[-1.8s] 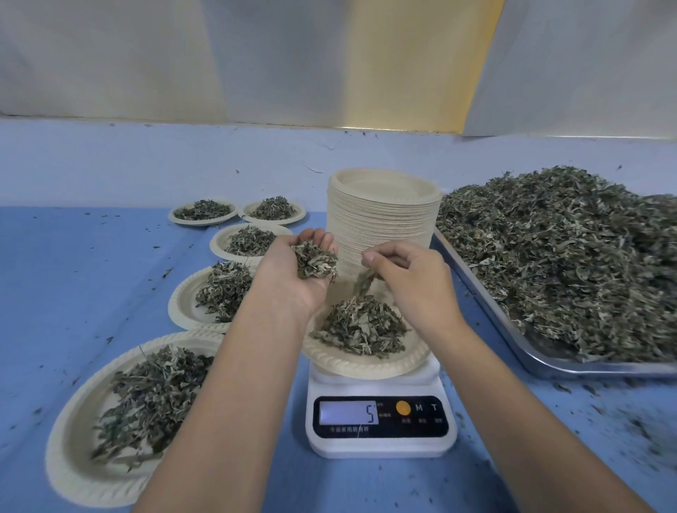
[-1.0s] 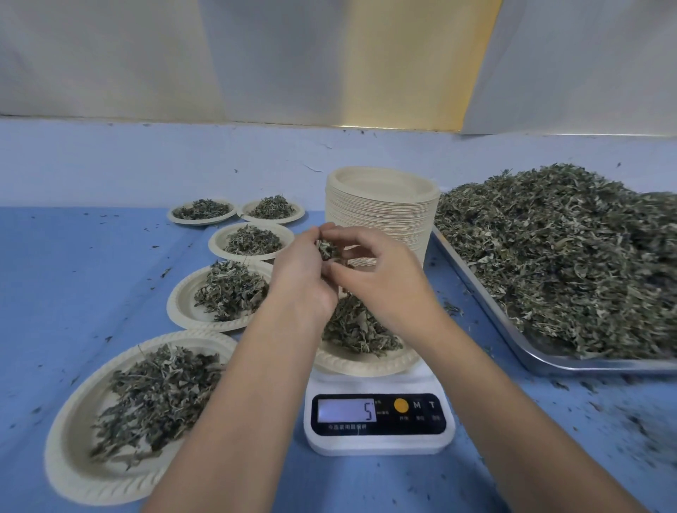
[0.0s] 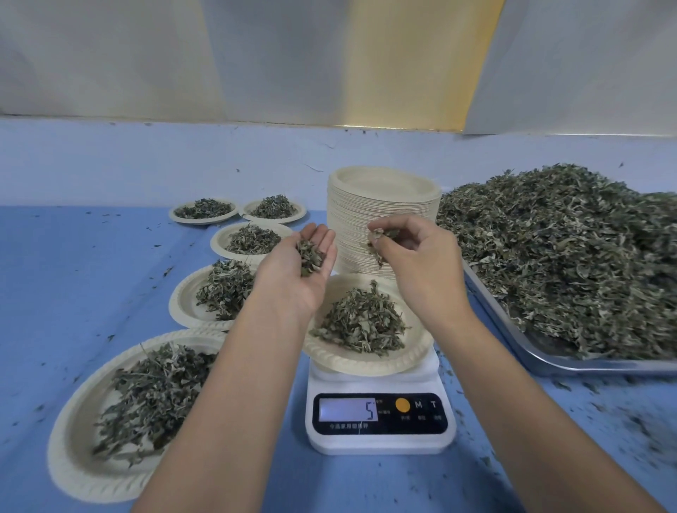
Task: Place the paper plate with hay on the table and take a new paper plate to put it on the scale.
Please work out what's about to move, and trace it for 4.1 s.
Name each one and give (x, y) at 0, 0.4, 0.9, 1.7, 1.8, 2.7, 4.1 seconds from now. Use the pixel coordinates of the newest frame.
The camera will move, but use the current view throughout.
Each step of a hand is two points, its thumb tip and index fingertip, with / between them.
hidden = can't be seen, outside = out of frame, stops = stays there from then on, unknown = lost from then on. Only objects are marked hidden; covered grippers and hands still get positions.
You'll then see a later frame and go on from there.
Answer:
small handful of hay: (309, 257) (309, 258) (319, 255) (351, 240) (362, 237) (360, 251) hidden
left hand: (302, 233)/(323, 225) (302, 232)/(322, 225) (319, 230)/(335, 225) (321, 236)/(343, 227) (310, 234)/(331, 224) (302, 234)/(325, 224) (349, 205)/(357, 213)
right hand: (373, 236)/(368, 225) (367, 240)/(356, 225) (360, 248)/(346, 223) (353, 243)/(349, 225) (362, 238)/(358, 223) (360, 245)/(359, 246) (378, 245)/(360, 236)

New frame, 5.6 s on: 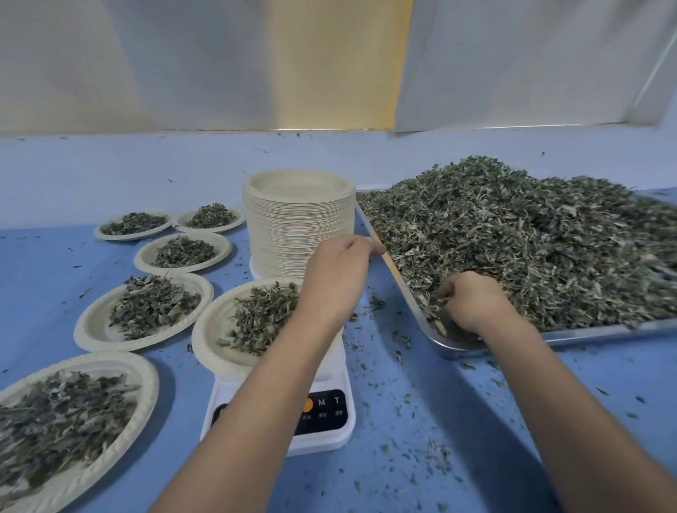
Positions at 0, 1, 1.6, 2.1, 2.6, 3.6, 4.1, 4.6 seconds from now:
beige paper plate with hay: (262, 328) (262, 328) (262, 328) (262, 328) (266, 326) (57, 272) (47, 270) (37, 268)
left hand: (367, 238)/(394, 244) (285, 233)/(314, 237) (221, 230)/(246, 228) (199, 252)/(224, 241) (210, 280)/(213, 265) outside unknown
right hand: (452, 306)/(434, 299) (368, 239)/(365, 245) (269, 265)/(261, 269) (318, 261)/(303, 253) (328, 270)/(310, 259) (129, 249)/(105, 249) (120, 235)/(96, 237) (128, 240)/(97, 239)

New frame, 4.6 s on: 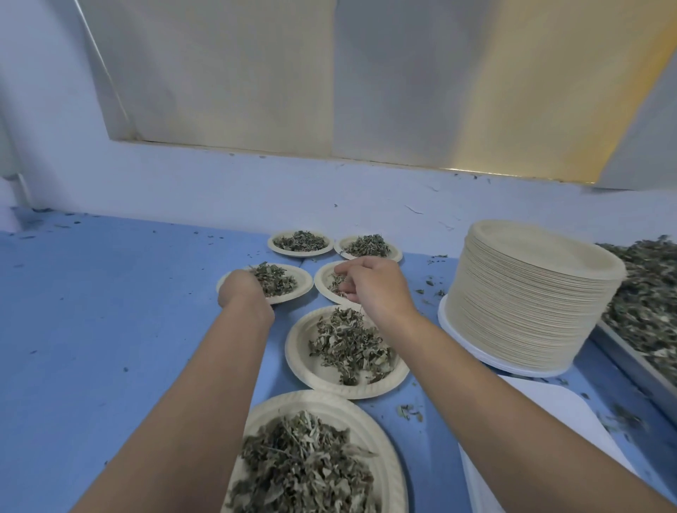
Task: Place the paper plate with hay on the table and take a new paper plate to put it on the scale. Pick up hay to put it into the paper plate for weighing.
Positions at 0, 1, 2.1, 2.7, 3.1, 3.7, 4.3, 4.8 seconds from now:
beige paper plate: (546, 250) (546, 250) (546, 250) (549, 248) (558, 245) (580, 240) (589, 380) (554, 429)
left hand: (245, 279)/(246, 274) (267, 288)/(268, 285) (462, 287)/(485, 271) (476, 295)/(502, 279) (480, 298)/(506, 283) (486, 252)/(479, 261) (477, 345)/(484, 358) (474, 381)/(465, 389)
right hand: (352, 274)/(331, 270) (374, 284)/(352, 280) (549, 258)/(531, 262) (557, 262)/(535, 263) (565, 256)/(538, 233) (543, 310)/(531, 285) (651, 364)/(656, 352) (620, 389)/(608, 407)

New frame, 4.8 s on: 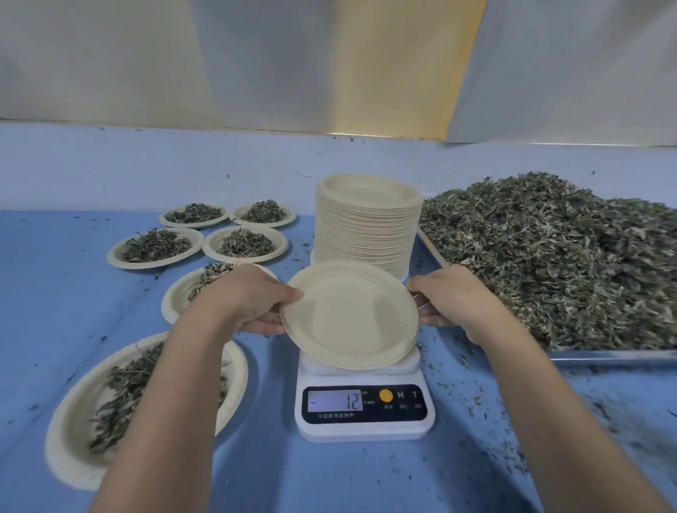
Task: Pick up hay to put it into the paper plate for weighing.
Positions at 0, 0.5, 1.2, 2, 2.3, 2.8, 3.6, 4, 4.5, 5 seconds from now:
large handful of hay: hidden hidden hidden hidden hidden hidden (490, 288) (500, 283) (448, 220) (338, 270)
left hand: (302, 294)/(297, 302) (303, 291)/(296, 314) (345, 243)/(362, 249) (437, 228)/(462, 237) (431, 229)/(455, 240) (430, 233)/(454, 241) (431, 241)/(456, 253) (441, 257)/(462, 265) (381, 230)/(400, 243) (319, 220)/(356, 232)
right hand: (410, 284)/(409, 300) (410, 286)/(408, 302) (479, 274)/(476, 268) (470, 283)/(471, 255) (486, 272)/(500, 268) (470, 271)/(471, 258) (477, 281)/(474, 281) (525, 255)/(508, 250) (455, 198)/(429, 194) (333, 243)/(322, 248)

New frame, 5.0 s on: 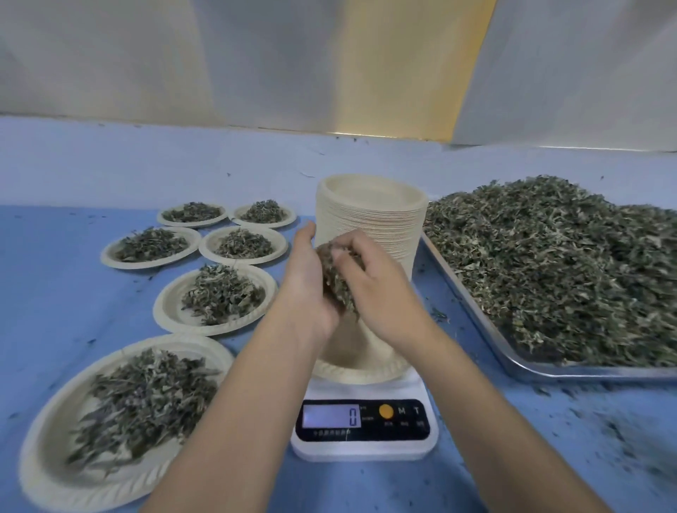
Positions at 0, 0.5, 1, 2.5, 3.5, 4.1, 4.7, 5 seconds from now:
large handful of hay: (337, 275) (339, 277) (323, 273) (304, 261) (313, 266) (327, 273) (304, 270) (304, 271)
left hand: (319, 222)/(358, 236) (320, 253)/(341, 256) (293, 244)/(313, 245) (284, 236)/(306, 238) (299, 243)/(316, 240) (304, 238)/(324, 241) (282, 240)/(299, 243) (287, 242)/(301, 242)
right hand: (333, 247)/(321, 252) (327, 261)/(332, 249) (360, 248)/(355, 245) (367, 236)/(362, 233) (340, 256)/(332, 237) (333, 264)/(336, 258) (353, 277)/(352, 283) (349, 272)/(350, 278)

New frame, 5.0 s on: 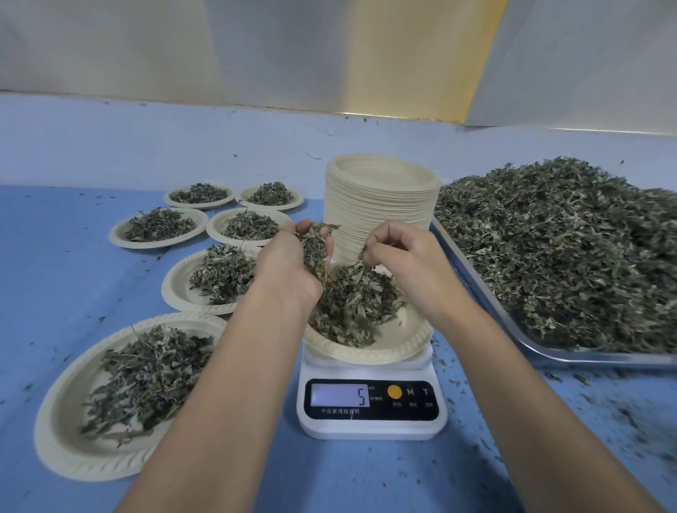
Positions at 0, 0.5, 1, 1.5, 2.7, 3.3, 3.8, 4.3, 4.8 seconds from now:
large handful of hay: (313, 252) (332, 256) (335, 252) (316, 240) (328, 244) (333, 243) (337, 242) (416, 241) hidden
left hand: (295, 221)/(310, 222) (315, 224)/(336, 228) (318, 223)/(333, 226) (301, 221)/(314, 223) (312, 220)/(330, 221) (334, 218)/(358, 220) (320, 219)/(348, 219) (403, 224)/(422, 219) (532, 268)/(562, 259)
right hand: (359, 252)/(360, 258) (328, 256)/(331, 238) (343, 260)/(343, 252) (368, 250)/(367, 258) (332, 247)/(332, 218) (332, 252)/(330, 244) (344, 235)/(341, 235) (423, 228)/(428, 229) (535, 272)/(534, 258)

